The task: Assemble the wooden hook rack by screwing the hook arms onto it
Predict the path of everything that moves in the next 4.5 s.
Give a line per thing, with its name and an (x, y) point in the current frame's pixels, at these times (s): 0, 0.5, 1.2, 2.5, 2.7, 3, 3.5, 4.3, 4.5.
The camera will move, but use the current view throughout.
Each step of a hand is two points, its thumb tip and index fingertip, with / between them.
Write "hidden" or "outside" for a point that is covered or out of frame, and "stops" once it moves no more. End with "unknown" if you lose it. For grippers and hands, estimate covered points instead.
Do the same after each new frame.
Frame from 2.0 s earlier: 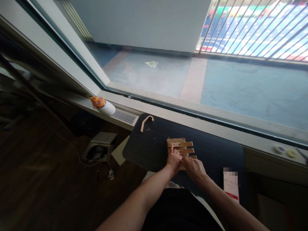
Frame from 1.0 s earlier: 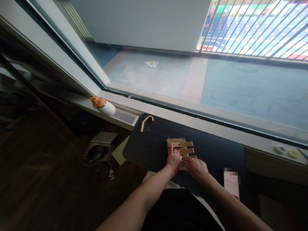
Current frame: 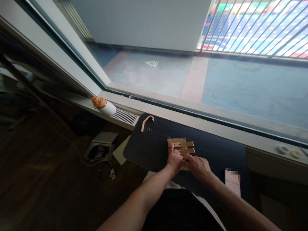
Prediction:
black-handled screwdriver: (186, 160) (187, 160) (187, 160) (186, 159) (186, 159) (186, 159) (186, 159) (197, 156) (198, 157)
right hand: (188, 163)/(189, 161) (187, 167)/(188, 161) (187, 167)/(188, 161) (186, 165)/(187, 159) (188, 162)/(187, 161) (187, 162)/(186, 161) (187, 163)/(189, 159) (197, 158)/(198, 159) (197, 157)/(197, 160)

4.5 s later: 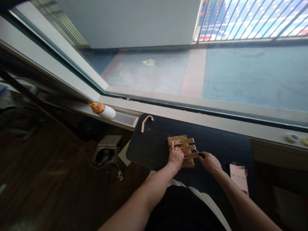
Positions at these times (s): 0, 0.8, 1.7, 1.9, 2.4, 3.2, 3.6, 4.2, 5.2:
black-handled screwdriver: (200, 153) (200, 154) (193, 161) (192, 160) (191, 155) (187, 156) stops
right hand: (198, 154)/(199, 157) (201, 158)/(200, 156) (195, 162)/(192, 163) (195, 162)/(192, 163) (191, 159)/(190, 159) (187, 163)/(188, 158) (186, 164)/(186, 157) (186, 163)/(187, 157) (184, 163)/(184, 157)

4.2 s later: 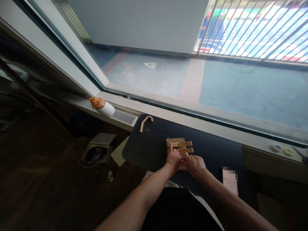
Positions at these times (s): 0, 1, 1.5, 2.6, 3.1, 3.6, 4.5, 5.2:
black-handled screwdriver: (185, 158) (184, 159) (184, 159) (186, 158) (187, 157) (186, 156) (186, 163) (182, 165)
wooden hook rack with arms: (182, 151) (182, 150) (182, 150) (181, 151) (181, 151) (180, 151) (179, 159) (178, 158)
left hand: (180, 158)/(179, 157) (181, 158)/(179, 157) (179, 158)/(179, 158) (180, 159)/(178, 157) (180, 157)/(179, 156) (179, 158)/(177, 158) (186, 163)/(183, 160) (184, 163)/(183, 159)
right hand: (184, 164)/(185, 159) (181, 165)/(181, 158) (185, 162)/(186, 157) (189, 160)/(187, 160) (189, 158)/(186, 159) (184, 157)/(185, 156) (188, 162)/(185, 159) (183, 164)/(182, 162)

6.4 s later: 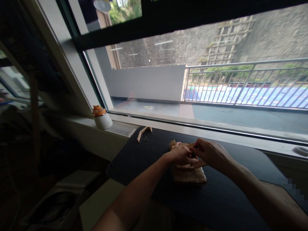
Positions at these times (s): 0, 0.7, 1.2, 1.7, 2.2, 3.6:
right hand: (192, 147)/(195, 149) (193, 149)/(197, 151) (194, 150)/(196, 153) (198, 150)/(196, 153) (197, 150)/(193, 151) (195, 150)/(194, 151)

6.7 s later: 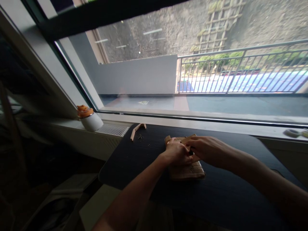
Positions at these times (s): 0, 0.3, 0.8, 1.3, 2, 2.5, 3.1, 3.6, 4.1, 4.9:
right hand: (193, 149)/(187, 150) (192, 147)/(191, 149) (191, 149)/(193, 151) (197, 151)/(193, 152) (193, 150)/(191, 151) (189, 148)/(193, 150) (188, 146)/(194, 148) (188, 145)/(192, 147) (191, 147)/(190, 149) (189, 147)/(193, 148)

